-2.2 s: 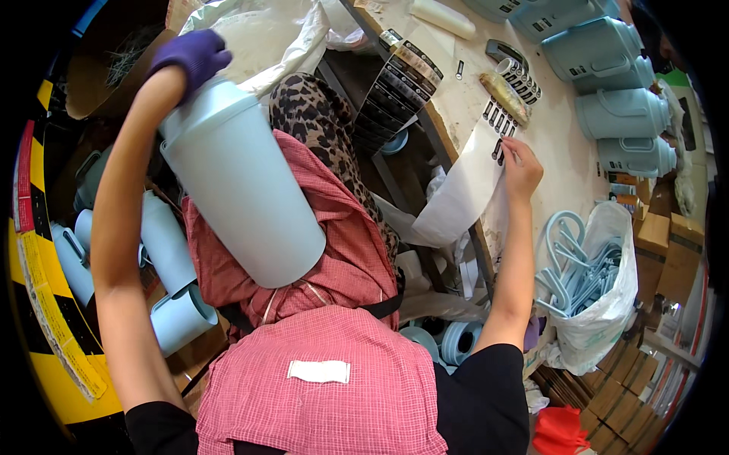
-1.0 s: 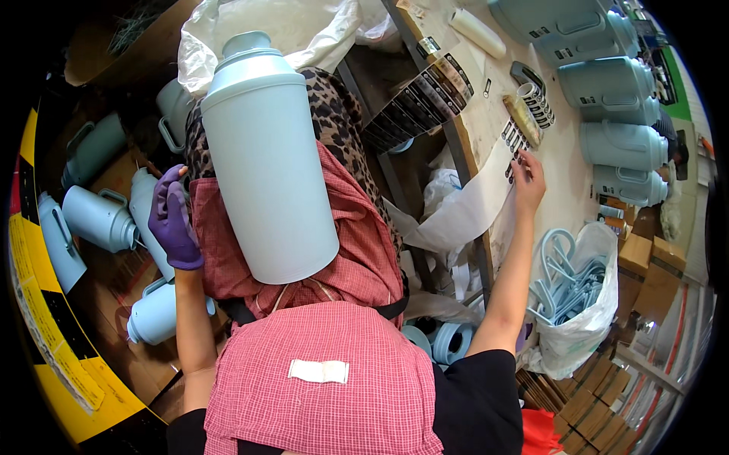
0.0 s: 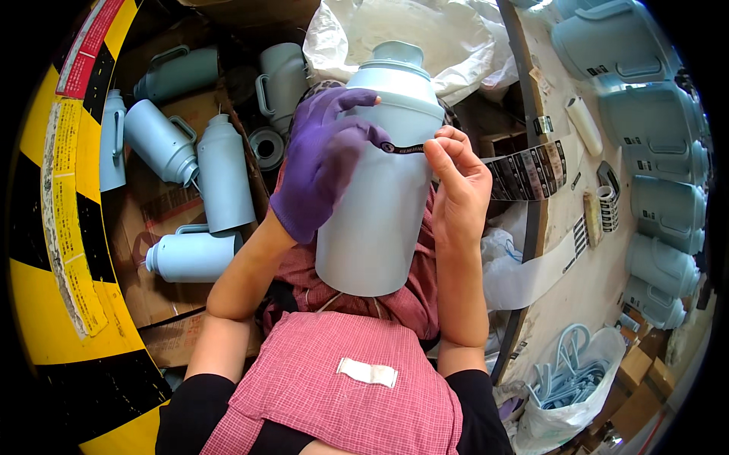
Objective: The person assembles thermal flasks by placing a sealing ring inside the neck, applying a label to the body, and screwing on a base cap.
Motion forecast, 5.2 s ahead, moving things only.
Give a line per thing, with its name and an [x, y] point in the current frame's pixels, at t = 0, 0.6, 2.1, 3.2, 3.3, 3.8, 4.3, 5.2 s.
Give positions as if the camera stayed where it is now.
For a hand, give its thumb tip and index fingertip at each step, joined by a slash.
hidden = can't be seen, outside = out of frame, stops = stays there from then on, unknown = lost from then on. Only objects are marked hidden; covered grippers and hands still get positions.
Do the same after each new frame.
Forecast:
light blue flask body: [378, 182] [381, 177] [363, 133] [479, 219] [502, 231] [482, 225] [453, 233] [420, 250]
narrow black brand label: [403, 148] [401, 133] hidden [422, 270] stops
round light blue base cap: hidden hidden [448, 421] [582, 355] [598, 338] [566, 302] [578, 329] [490, 301]
left hand: [376, 147]/[378, 134] [382, 124]/[360, 127] [443, 120]/[454, 105] [360, 163]/[372, 134] [388, 175]/[399, 145] [374, 170]/[382, 144] [343, 180]/[355, 159] [237, 181]/[255, 125]
right hand: [426, 148]/[429, 143] [418, 134]/[422, 135] [456, 435]/[458, 434] [565, 387]/[586, 381] [569, 361]/[585, 360] [528, 300]/[556, 292] [542, 364]/[566, 337] [592, 339]/[603, 289]

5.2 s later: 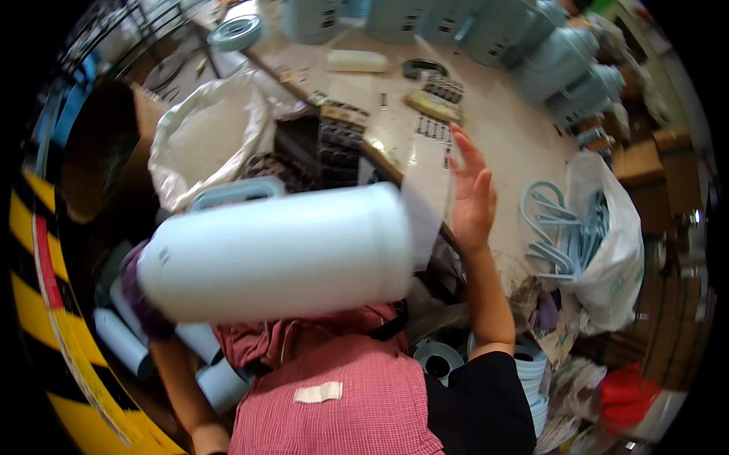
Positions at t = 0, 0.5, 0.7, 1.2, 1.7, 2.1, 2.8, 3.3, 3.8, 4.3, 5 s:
light blue flask body: [273, 253] [212, 279] [190, 267] [205, 308] [238, 342] [253, 333] [255, 146] [543, 64] [518, 59] stops
light blue flask body: [197, 340] [197, 340] [197, 340] [197, 340] [197, 340] [197, 340] [197, 340] [197, 340] [184, 329] [163, 286] [166, 308]
round light blue base cap: [390, 241] [309, 286] [279, 245] hidden hidden hidden [299, 289] [494, 89] hidden hidden hidden
light blue U-shaped handle: [538, 187] [555, 160] [564, 116] [177, 142] [184, 220] [197, 220] [293, 265] [517, 49] [490, 55] stops
thin light blue plastic sprue: hidden hidden hidden hidden hidden hidden hidden hidden hidden [164, 158] [166, 246]
left hand: [151, 288]/[145, 256] [113, 294]/[119, 254] [118, 320]/[108, 273] [244, 343]/[182, 341] [191, 328]/[196, 297] [209, 313]/[209, 294] [179, 248]/[166, 226] [209, 333]/[218, 334] [190, 341]/[195, 332] [197, 288]/[198, 275] [185, 279]/[130, 178]
right hand: [496, 171]/[465, 131] [579, 188]/[585, 176] [592, 173]/[610, 163] [277, 179]/[271, 129] [294, 221]/[289, 174] [294, 223]/[288, 179] [300, 128]/[280, 133] [555, 93]/[561, 96] [436, 106]/[444, 89] [218, 274]/[136, 193] [186, 273]/[162, 244]

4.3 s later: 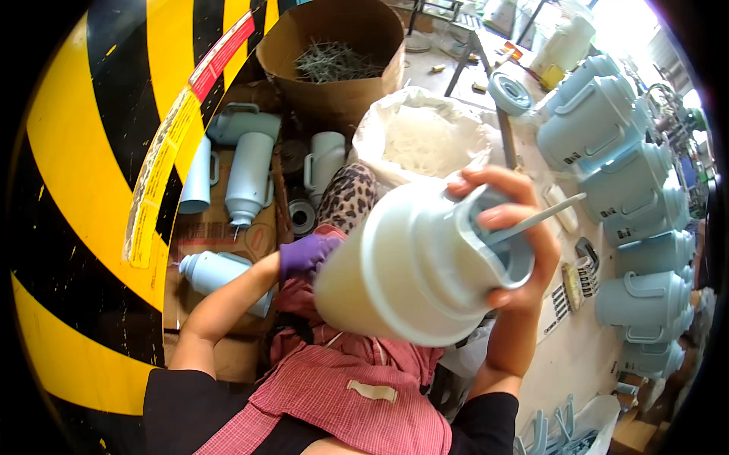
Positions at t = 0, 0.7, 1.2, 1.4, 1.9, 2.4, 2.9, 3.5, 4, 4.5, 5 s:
light blue flask body: [416, 262] [389, 276] [379, 259] [386, 135] [312, 32] [382, 214] [405, 246] [399, 248] [406, 253] [399, 255] [406, 263]
translucent white sealing ring: hidden hidden hidden hidden hidden [426, 165] [435, 217] [402, 226] [409, 231] [403, 239] [408, 241]
thin light blue plastic sprue: [533, 221] [401, 215] hidden hidden hidden hidden hidden hidden hidden hidden hidden
left hand: [330, 235]/[338, 226] [412, 264]/[421, 135] [381, 276]/[421, 171] [386, 133]/[396, 49] [297, 42]/[267, 12] [357, 268]/[355, 223] [388, 212]/[406, 192] [393, 281]/[382, 243] [409, 295]/[390, 247] [402, 291]/[385, 251] [406, 297]/[394, 241]
right hand: [468, 304]/[481, 196] [396, 250]/[400, 210] [384, 259]/[419, 242] [408, 126]/[408, 81] [443, 144]/[440, 138] [421, 163]/[424, 162] [431, 214]/[445, 205] [415, 245]/[409, 223] [418, 252]/[423, 225] [425, 249]/[416, 231] [421, 290]/[422, 278]

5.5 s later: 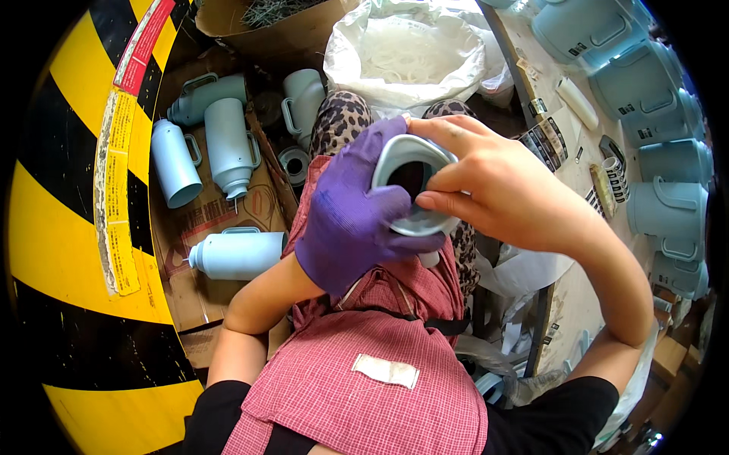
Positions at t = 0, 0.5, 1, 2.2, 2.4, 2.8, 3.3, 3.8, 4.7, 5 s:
light blue flask body: [410, 191] [416, 190] [361, 164] [395, 171] [397, 173] [398, 173] [391, 173] [376, 174] [399, 176] [399, 176]
narrow black brand label: hidden hidden hidden hidden hidden hidden hidden [585, 236] [444, 170] [420, 131]
rectangular barcode label: hidden hidden hidden [554, 170] [486, 244] [405, 247] [388, 250] [388, 250] hidden hidden
translucent white sealing ring: [408, 171] [418, 182] hidden hidden hidden hidden hidden hidden hidden hidden
left hand: [426, 233]/[402, 198] [427, 236]/[398, 205] [358, 24]/[373, 42] [319, 191]/[321, 172] [379, 278]/[368, 221] [390, 259]/[387, 223] [370, 266]/[389, 256] [367, 62]/[376, 60] [364, 103]/[376, 109] [406, 134]/[399, 132]
right hand: [436, 202]/[439, 190] [410, 155]/[424, 137] [559, 155]/[577, 149] [564, 174]/[569, 171] [504, 235]/[512, 219] [420, 233]/[422, 221] [506, 232]/[509, 223] [586, 235]/[591, 228] [465, 180]/[467, 176] [436, 139]/[437, 139]

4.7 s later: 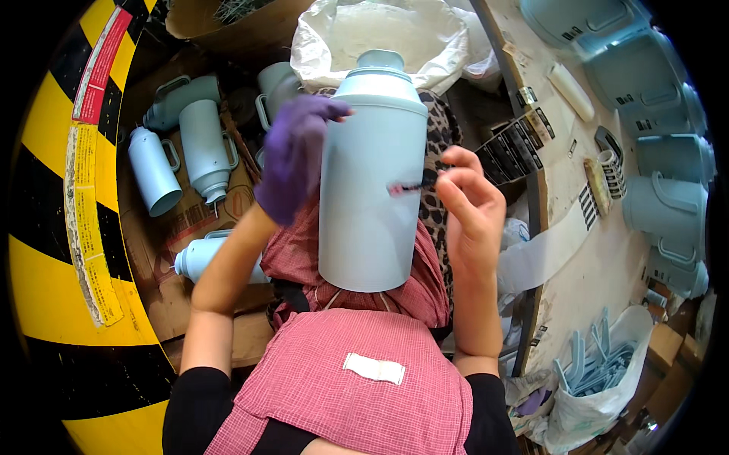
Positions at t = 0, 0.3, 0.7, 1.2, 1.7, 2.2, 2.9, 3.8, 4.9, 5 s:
light blue flask body: [371, 182] [371, 182] [368, 181] [369, 181] [346, 174] [335, 150] [379, 65] [390, 210] [358, 226] [360, 224]
narrow black brand label: [412, 184] [385, 138] [385, 130] [373, 135] stops
round light blue base cap: hidden hidden hidden hidden [479, 392] [479, 392] [450, 335] [535, 297] [408, 261] [408, 259]
left hand: [318, 111]/[337, 113] [372, 139]/[366, 135] [371, 128]/[358, 127] [346, 112]/[327, 98] [327, 68]/[335, 49] [315, 26]/[340, 15] [277, 96]/[278, 76] [281, 186]/[284, 158] [209, 188]/[242, 44] [206, 190]/[237, 44]
right hand: [439, 190]/[442, 185] [406, 143]/[408, 142] [401, 133]/[405, 135] [417, 135]/[427, 107] [501, 362]/[499, 358] [468, 381]/[486, 358] [483, 343]/[483, 318] [494, 402]/[542, 357] [603, 371]/[596, 372] [605, 373]/[600, 372]

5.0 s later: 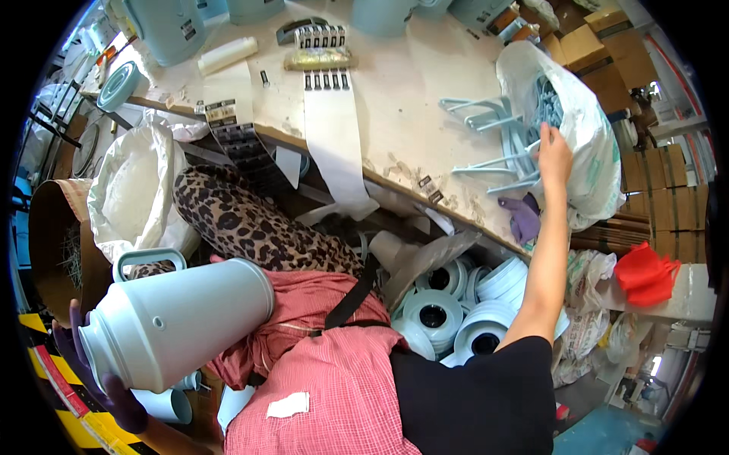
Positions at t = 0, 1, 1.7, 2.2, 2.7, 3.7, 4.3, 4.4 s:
light blue flask body: [180, 322] [162, 352] [152, 371] [240, 343] [250, 335] [485, 48] [471, 18] [471, 18]
round light blue base cap: [262, 292] [207, 264] hidden hidden hidden [362, 97] [433, 61] [433, 61]
light blue U-shaped handle: [518, 148] [520, 20] [152, 230] [168, 204] [182, 196] [424, 71] [441, 27] [441, 27]
light blue U-shaped handle: [478, 107] [433, 60] [309, 151] stops
left hand: [104, 376]/[71, 320] [181, 423]/[108, 393] [258, 407]/[166, 387] [185, 372]/[173, 363] [170, 348]/[158, 308] [159, 312]/[145, 298] [174, 352]/[167, 342] [180, 352]/[176, 344]
right hand: [542, 126]/[539, 132] [477, 102]/[483, 98] [181, 238]/[166, 208] [207, 244]/[188, 197] [208, 249]/[190, 208] [512, 61]/[490, 50] [496, 49]/[496, 56] [493, 45]/[496, 55]

